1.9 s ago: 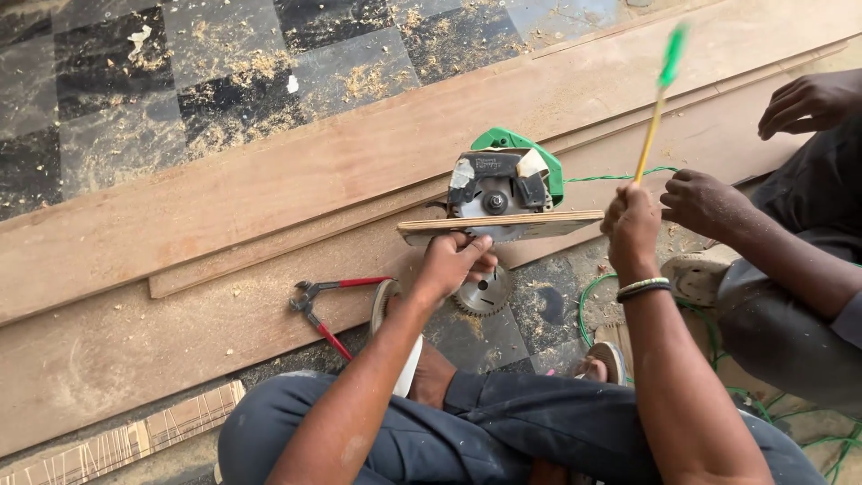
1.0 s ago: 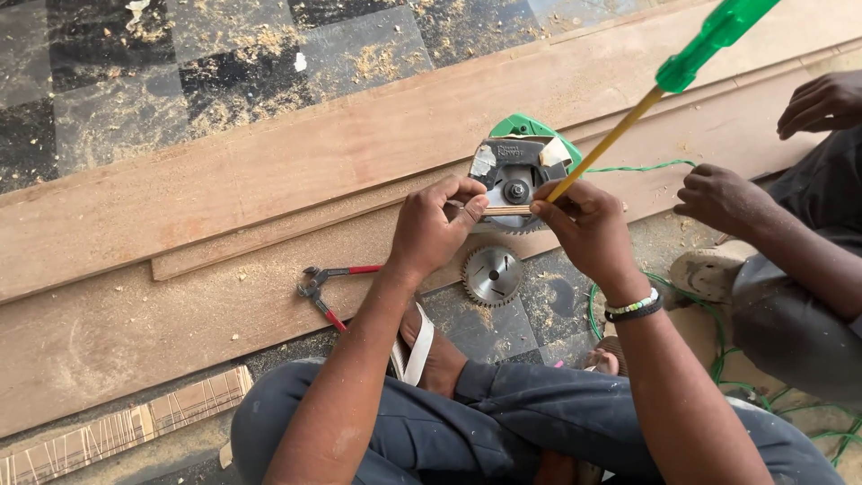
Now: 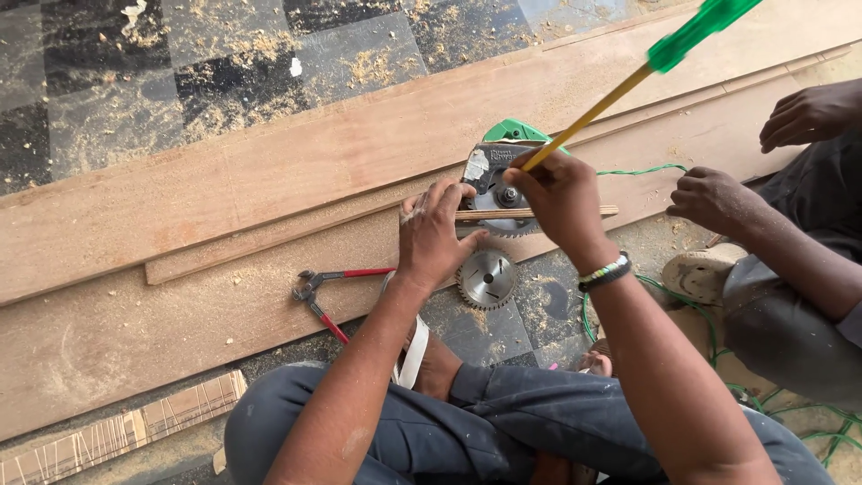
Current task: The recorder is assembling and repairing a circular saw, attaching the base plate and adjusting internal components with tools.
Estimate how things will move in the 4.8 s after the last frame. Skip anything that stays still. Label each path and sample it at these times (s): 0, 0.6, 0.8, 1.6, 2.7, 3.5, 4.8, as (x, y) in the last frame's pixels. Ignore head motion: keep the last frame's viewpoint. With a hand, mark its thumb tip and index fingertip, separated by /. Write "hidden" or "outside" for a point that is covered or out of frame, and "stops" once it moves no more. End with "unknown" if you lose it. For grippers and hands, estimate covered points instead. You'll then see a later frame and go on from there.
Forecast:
green-handled screwdriver with yellow shaft: (616, 94) (620, 143) (635, 135) (550, 136) (539, 99) (561, 172) (542, 178)
red-handled pincers: (327, 291) (327, 291) (327, 291) (327, 291) (327, 291) (327, 291) (404, 294)
left hand: (488, 237)/(471, 192) (494, 236)/(470, 187) (495, 237)/(458, 173) (516, 246)/(453, 169) (510, 242)/(470, 178) (485, 238)/(459, 179) (384, 303)/(387, 296)
right hand: (509, 174)/(515, 167) (500, 169)/(515, 171) (502, 172)/(517, 174) (482, 203)/(490, 195) (483, 144)/(494, 175) (529, 216)/(535, 163) (427, 366)/(402, 318)

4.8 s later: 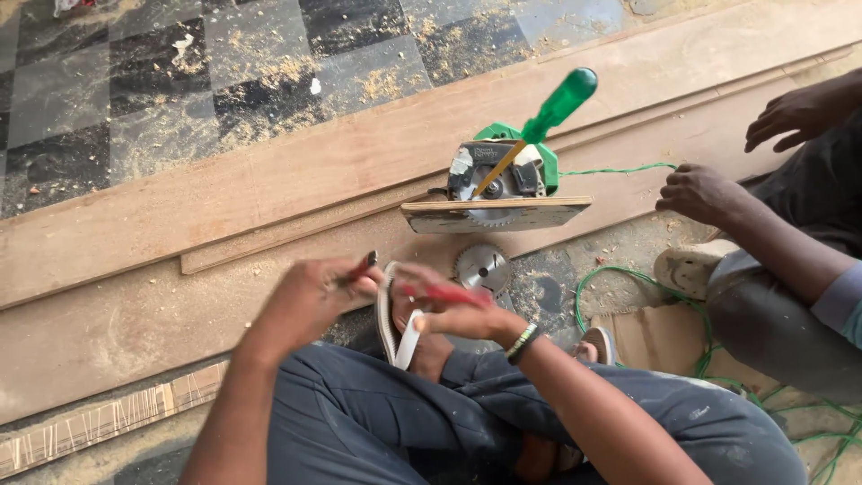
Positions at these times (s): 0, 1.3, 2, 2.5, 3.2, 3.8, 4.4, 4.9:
red-handled pincers: (404, 286) (513, 138) (494, 143) (492, 145) (490, 150) (486, 155) (463, 164) (477, 162)
left hand: (377, 284)/(381, 280) (475, 265)/(472, 251) (482, 274)/(479, 259) (483, 275)/(481, 261) (480, 272)/(477, 258) (445, 185)/(428, 174) (443, 185)/(438, 191) (443, 182)/(439, 195)
right hand: (415, 343)/(398, 303) (562, 133)/(576, 47) (519, 135)/(539, 54) (521, 132)/(531, 56) (518, 133)/(520, 64) (539, 126)/(504, 78) (511, 140)/(454, 115) (541, 158)/(497, 109)

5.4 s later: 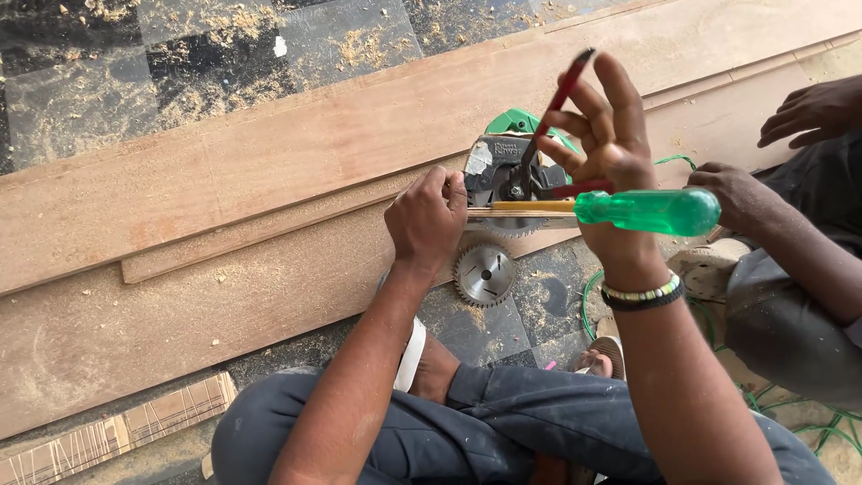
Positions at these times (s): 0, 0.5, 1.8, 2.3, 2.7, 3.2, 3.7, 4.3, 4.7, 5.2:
green-handled screwdriver with yellow shaft: (556, 206) (556, 206) (556, 206) (556, 206) (556, 206) (556, 206) (542, 219) (544, 218) (544, 215) (605, 208)
red-handled pincers: (543, 162) (539, 164) (534, 170) (526, 171) (534, 169) (541, 169) (539, 174) (543, 170) (575, 175) (582, 174)
left hand: (458, 172)/(451, 187) (454, 171)/(448, 184) (456, 175)/(451, 185) (456, 176)/(451, 186) (461, 177)/(454, 189) (492, 192)/(458, 149) (565, 238)/(508, 151) (554, 204)/(511, 149) (545, 201)/(510, 150) (539, 239)/(520, 148)
right hand: (603, 150)/(610, 63) (580, 143)/(608, 61) (589, 163)/(568, 78) (597, 182)/(537, 94) (619, 179)/(553, 89) (625, 174)/(558, 88) (618, 179)/(552, 90) (618, 176)/(550, 94) (646, 108)/(558, 55) (640, 128)/(561, 74)

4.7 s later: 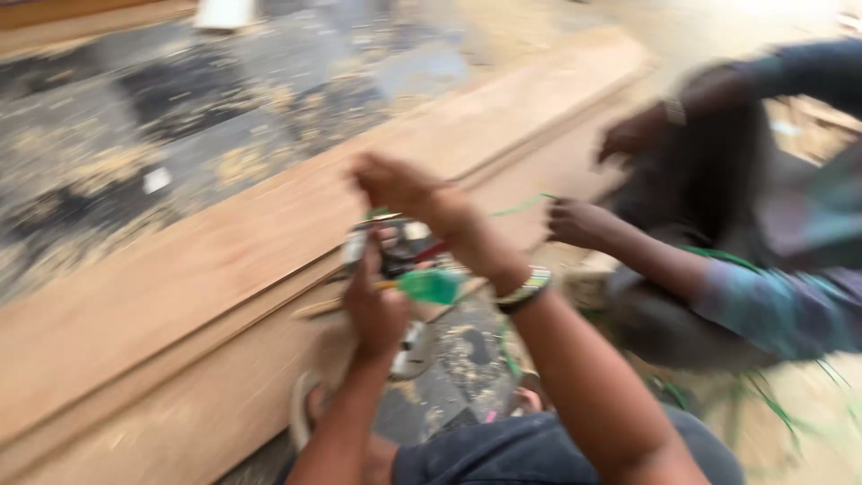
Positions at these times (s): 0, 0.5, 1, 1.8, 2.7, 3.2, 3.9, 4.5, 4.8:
green-handled screwdriver with yellow shaft: (392, 284) (409, 274) stops
red-handled pincers: (411, 244) (411, 243) (387, 219) (409, 232) (415, 223) (420, 226) (423, 231) (435, 233) (430, 228)
left hand: (422, 263)/(375, 228) (414, 301)/(381, 226) (423, 245)/(415, 188) (441, 247)/(417, 187) (432, 219)/(452, 216) (422, 211)/(463, 235) (440, 238)/(461, 241) (449, 220)/(471, 214) (441, 230)/(474, 215)
right hand: (434, 184)/(372, 152) (431, 201)/(375, 167) (423, 195)/(373, 168) (433, 185)/(375, 162) (458, 170)/(391, 163) (537, 241)/(527, 251) (509, 161)/(464, 217) (508, 144)/(495, 204) (509, 154)/(480, 205)

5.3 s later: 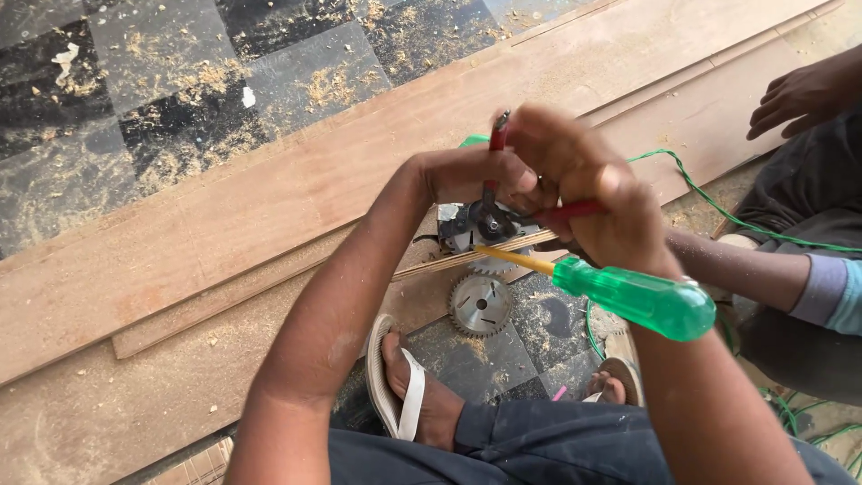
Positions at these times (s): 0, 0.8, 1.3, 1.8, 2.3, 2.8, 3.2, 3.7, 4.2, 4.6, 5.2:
green-handled screwdriver with yellow shaft: (539, 265) (539, 265) (539, 265) (539, 265) (539, 265) (539, 265) (539, 265) (539, 265) (546, 315) stops
red-handled pincers: (515, 195) (524, 202) (518, 218) (533, 239) (535, 232) (538, 232) (535, 232) (531, 249) (531, 260) (528, 275) (523, 271)
green circular saw with plywood base: (488, 220) (488, 220) (488, 220) (488, 220) (488, 220) (488, 220) (488, 220) (488, 220) (505, 233) stops
left hand: (529, 180)/(554, 191) (536, 196)/(553, 200) (530, 197)/(557, 181) (537, 191)/(558, 210) (550, 174)/(565, 182) (557, 161)/(552, 194) (551, 160)/(557, 182) (500, 262)/(504, 179) (551, 271)/(507, 194) (554, 278)/(513, 205) (551, 264)/(503, 212)
right hand: (613, 172)/(524, 112) (627, 169)/(513, 140) (613, 166)/(499, 160) (619, 181)/(503, 159) (665, 224)/(549, 136) (611, 257)/(577, 124) (653, 243)/(572, 126) (647, 229)/(555, 125) (610, 249)/(533, 142) (553, 301)/(510, 165) (591, 256)/(503, 170)

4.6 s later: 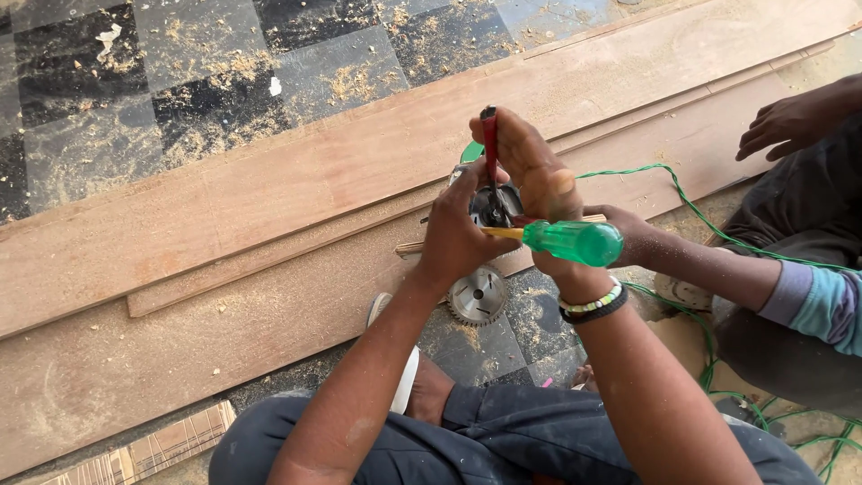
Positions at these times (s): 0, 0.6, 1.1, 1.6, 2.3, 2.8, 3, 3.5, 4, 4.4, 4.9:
green-handled screwdriver with yellow shaft: (515, 233) (516, 230) (503, 222) (496, 222) (510, 219) (507, 223) (507, 226) (436, 234) (210, 131) (285, 236) (304, 255)
red-handled pincers: (502, 195) (500, 195) (486, 191) (490, 193) (506, 177) (532, 196) (514, 200) (596, 243) (513, 363) stops
green circular saw with plywood base: (493, 206) (489, 205) (483, 198) (484, 198) (484, 195) (479, 200) (478, 194) (485, 197) stops
left hand: (534, 234)/(501, 162) (533, 221)/(491, 169) (522, 216)/(475, 171) (521, 210)/(478, 173) (539, 200)/(483, 160) (545, 209)/(483, 168) (544, 216)/(490, 167) (469, 221)/(475, 204) (278, 189)/(305, 197) (295, 263)/(296, 269) (398, 242)/(382, 221)
right hand: (522, 214)/(497, 109) (558, 176)/(491, 116) (558, 169)/(469, 132) (566, 186)/(476, 108) (549, 172)/(470, 133) (563, 172)/(489, 131) (571, 156)/(523, 156) (766, 142)/(691, 197) (471, 272)/(480, 309) (529, 258)/(524, 251) (526, 249)/(517, 234)

